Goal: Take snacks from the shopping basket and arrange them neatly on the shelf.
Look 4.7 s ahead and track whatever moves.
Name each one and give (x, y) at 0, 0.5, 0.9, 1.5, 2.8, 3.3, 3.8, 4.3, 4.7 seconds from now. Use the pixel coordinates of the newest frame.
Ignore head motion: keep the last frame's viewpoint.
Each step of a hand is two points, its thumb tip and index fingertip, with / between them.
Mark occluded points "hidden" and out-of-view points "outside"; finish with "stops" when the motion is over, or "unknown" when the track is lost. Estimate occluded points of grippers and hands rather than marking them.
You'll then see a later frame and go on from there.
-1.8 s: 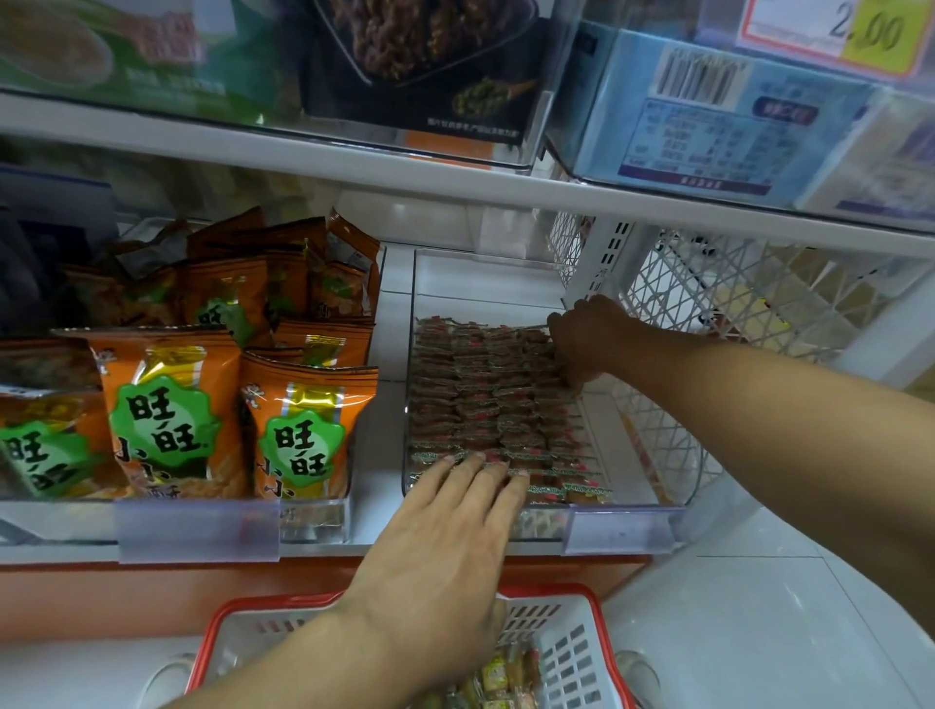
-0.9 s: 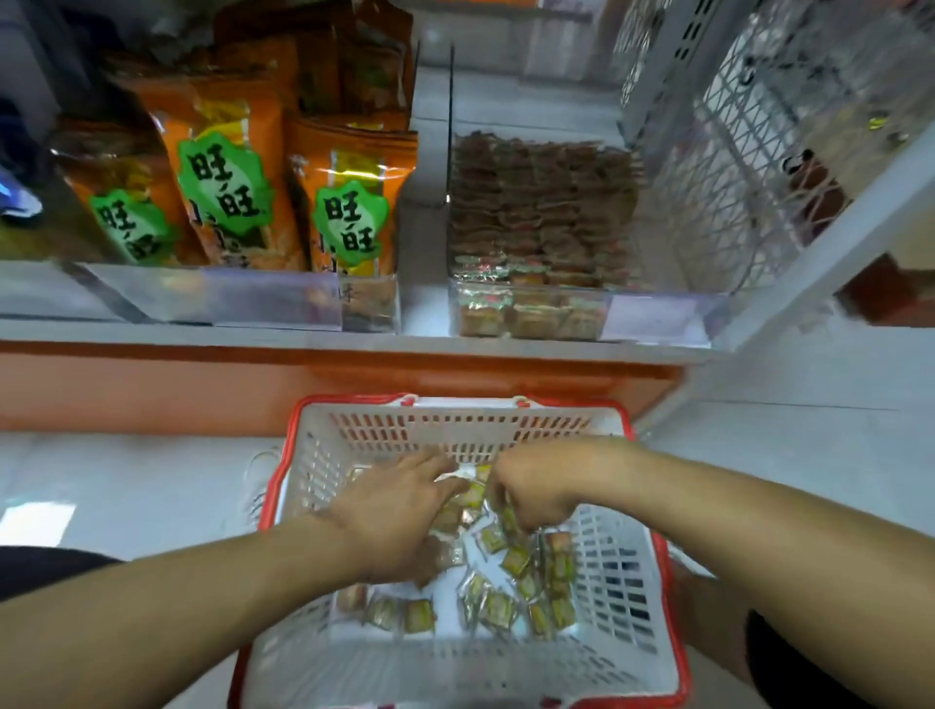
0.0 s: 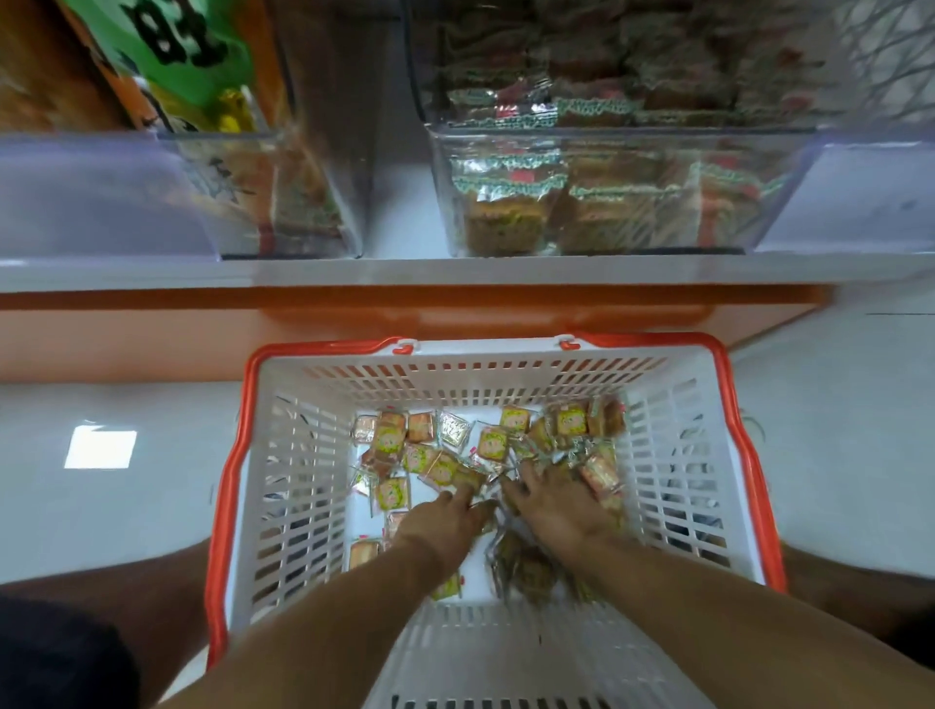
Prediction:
bunch of small wrapped snacks: hidden (488, 533) (487, 531) (491, 483) (673, 214) (704, 260) (696, 186) (670, 130) hidden
small stack of wrapped yellow snacks: hidden hidden hidden hidden outside (876, 41) outside outside outside
left hand: (447, 530)/(484, 499) (475, 543)/(471, 518) (484, 538)/(467, 521) (484, 450)/(491, 464) unknown
right hand: (538, 508)/(512, 472) (542, 530)/(509, 483) (536, 532)/(497, 502) (553, 531)/(527, 461) unknown

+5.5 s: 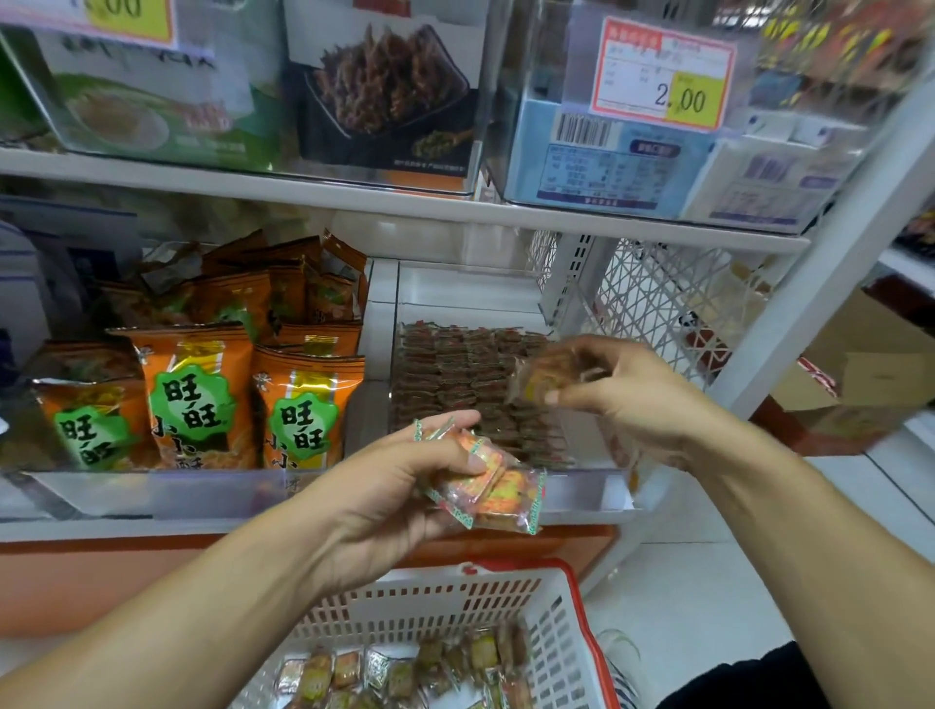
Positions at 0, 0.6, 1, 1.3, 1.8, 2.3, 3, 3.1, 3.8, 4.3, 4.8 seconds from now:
bunch of small wrapped snacks: (482, 479) (478, 469) (471, 449) (450, 448) (461, 434) (443, 439) (446, 443) (445, 437) (461, 487) (456, 446) (454, 454)
small stack of wrapped yellow snacks: hidden hidden hidden hidden (476, 417) (479, 429) (483, 433) (483, 429) (513, 503) (519, 481) hidden
left hand: (479, 479)/(491, 419) (478, 469)/(484, 418) (472, 451)/(472, 397) (472, 437)/(454, 391) (463, 444)/(482, 422) (463, 469)/(463, 420) (465, 461)/(458, 422) (469, 466)/(454, 419) (476, 529)/(487, 480) (461, 450)/(480, 443) (454, 447)/(469, 434)
right hand: (542, 401)/(537, 361) (554, 369)/(553, 357) (540, 364)/(530, 350) (452, 459)/(449, 430) (508, 471)/(471, 415) (484, 467)/(494, 394) (499, 448)/(468, 418) (502, 453)/(475, 430) (525, 523)/(485, 459) (541, 506)/(523, 466) (555, 387)/(563, 371)

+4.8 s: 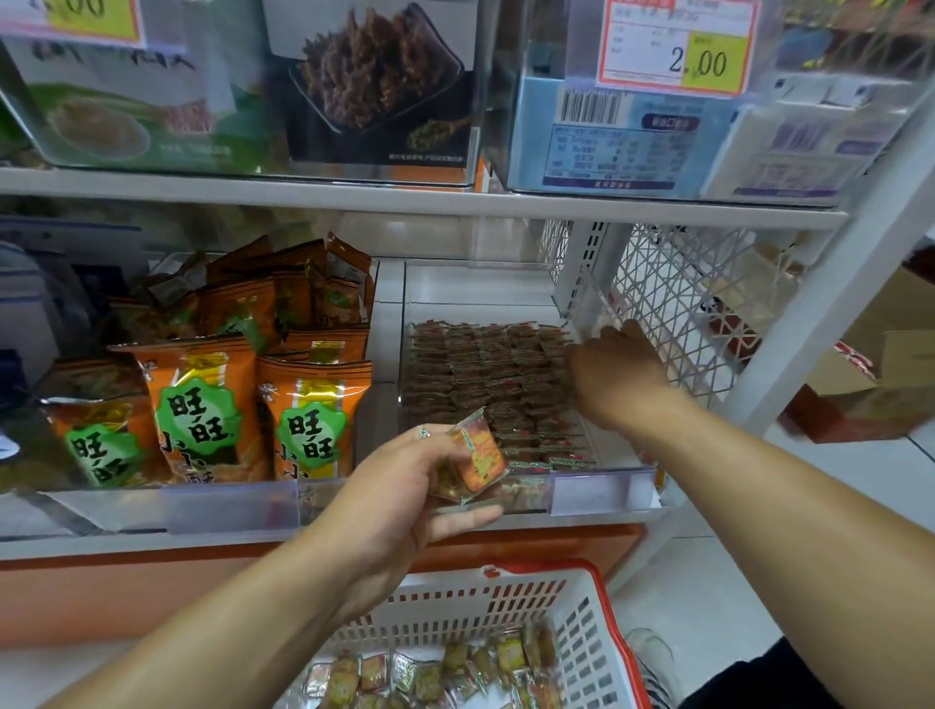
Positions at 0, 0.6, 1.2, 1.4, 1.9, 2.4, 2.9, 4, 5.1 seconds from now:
bunch of small wrapped snacks: (467, 459) (464, 456) (464, 442) (466, 452) (475, 458) (489, 443) (508, 491) hidden hidden
left hand: (467, 452)/(483, 438) (465, 443)/(476, 432) (433, 398)/(475, 425) (445, 402)/(498, 430) (457, 433)/(494, 424) (465, 497)/(491, 448) (487, 466)/(523, 479) (506, 539)/(511, 431) outside
right hand: (571, 384)/(580, 366) (570, 378)/(563, 376) (490, 443)/(513, 420) (497, 455)/(522, 443) (488, 465)/(481, 418) (523, 449)/(523, 384) (525, 503)/(491, 431) (579, 381)/(573, 386) outside

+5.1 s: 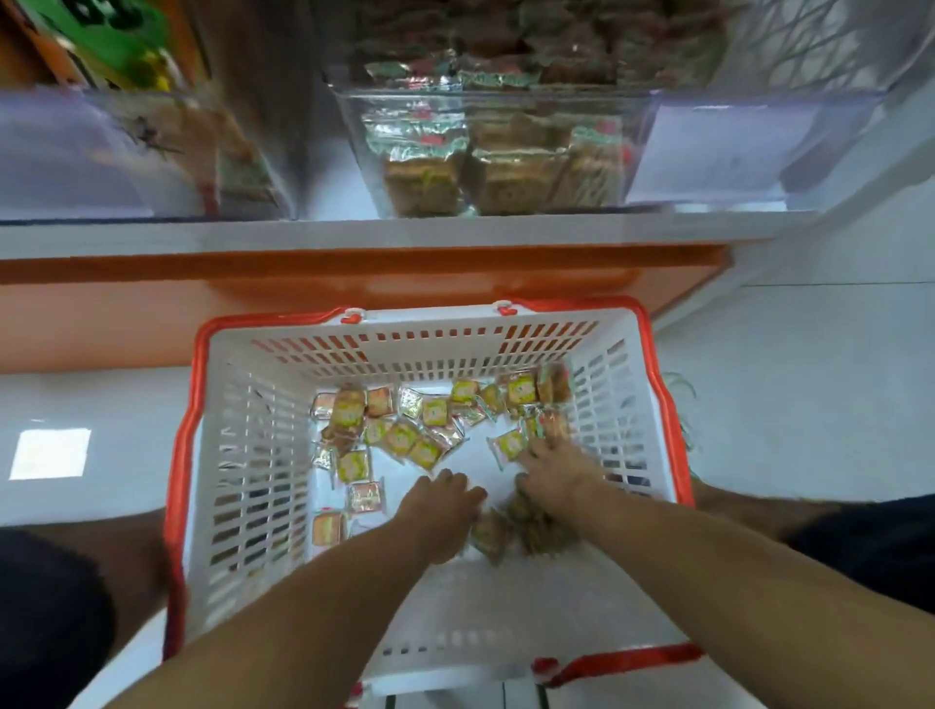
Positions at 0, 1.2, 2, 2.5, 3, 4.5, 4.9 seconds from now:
bunch of small wrapped snacks: (497, 519) (538, 220) outside outside outside outside outside
left hand: (452, 527)/(474, 490) (513, 239)/(583, 198) outside outside unknown
right hand: (546, 487)/(528, 470) (569, 352)/(510, 140) unknown

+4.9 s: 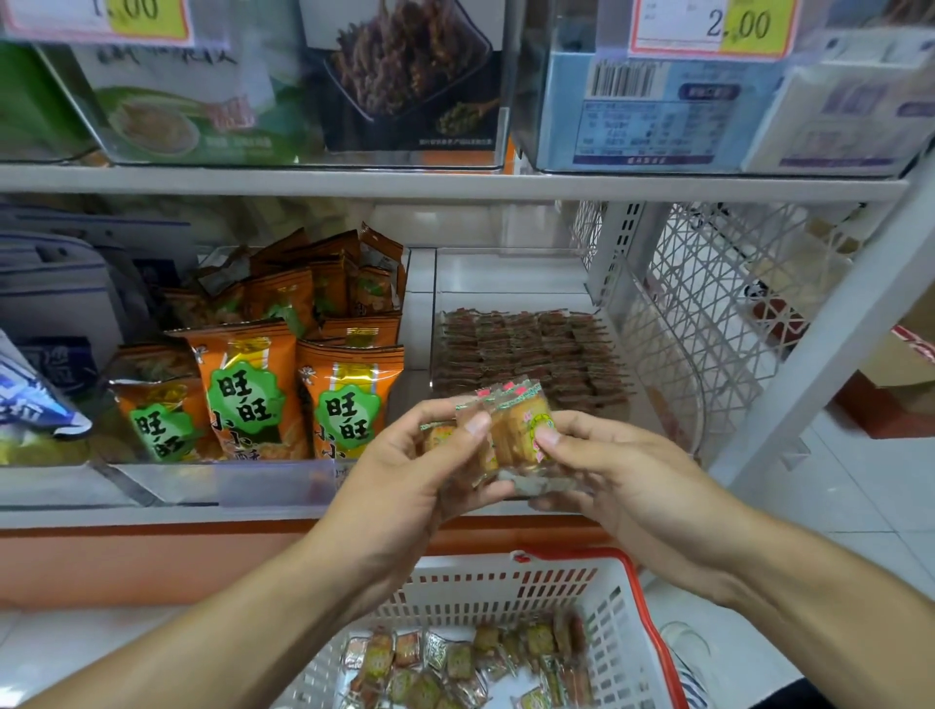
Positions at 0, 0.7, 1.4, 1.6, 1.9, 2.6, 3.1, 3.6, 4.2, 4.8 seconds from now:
bunch of small wrapped snacks: (494, 436) (514, 462) (495, 448) (496, 448) (496, 446) (495, 423) (503, 442) (501, 424) (522, 455) (656, 382)
left hand: (490, 428)/(494, 412) (518, 448)/(525, 437) (498, 432)/(514, 413) (500, 431)/(517, 415) (493, 420)/(506, 406) (483, 397)/(489, 383) (497, 425)/(516, 405) (465, 418)/(499, 393) (502, 477)/(519, 421) (547, 534)/(551, 424)
right hand: (534, 438)/(507, 431) (559, 500)/(519, 432) (615, 394)/(625, 366) (631, 407)/(634, 387) (634, 397)/(625, 387) (522, 369)/(528, 387) (546, 430)/(512, 427) (544, 418)/(533, 362) (537, 478)/(500, 390) (660, 400)/(645, 370)

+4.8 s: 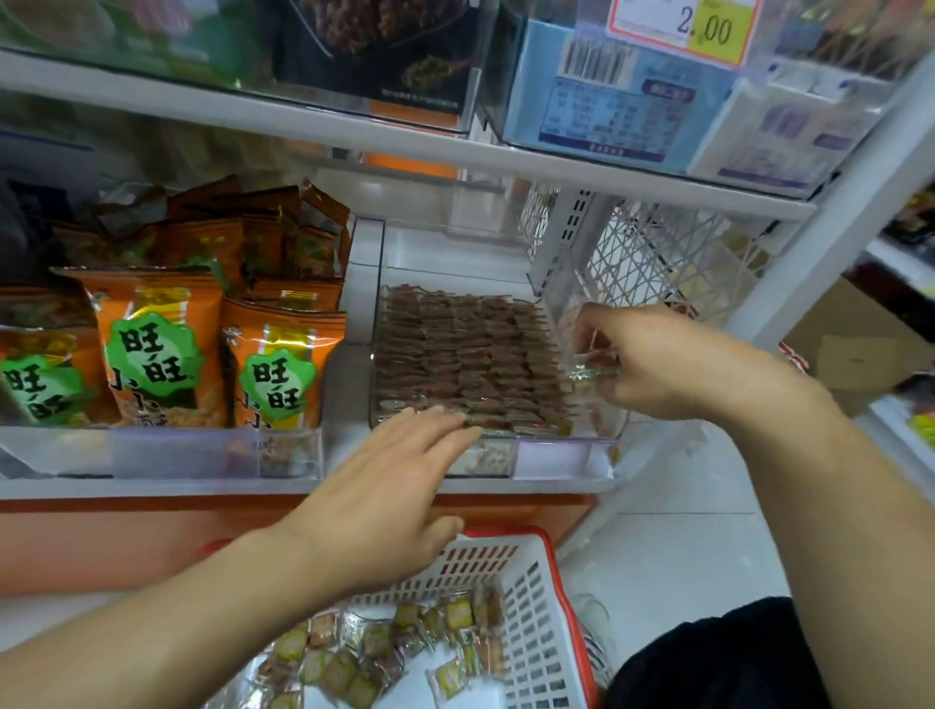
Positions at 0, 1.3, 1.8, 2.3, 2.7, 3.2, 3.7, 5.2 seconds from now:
bunch of small wrapped snacks: hidden (445, 620) (445, 620) (434, 621) (426, 636) (425, 627) (490, 511) (499, 426)
left hand: (480, 510)/(492, 403) (430, 569)/(439, 547) (360, 672)/(387, 637) (424, 668)/(423, 626) (405, 686)/(410, 666) (394, 655)/(403, 632) (438, 501)/(479, 497) (492, 490)/(462, 445)
right hand: (594, 386)/(583, 356) (511, 580)/(506, 589) (470, 651)/(458, 584) (440, 672)/(441, 598) (433, 694)/(419, 633) (437, 680)/(423, 625) (467, 522)/(460, 433) (473, 512)/(463, 400)

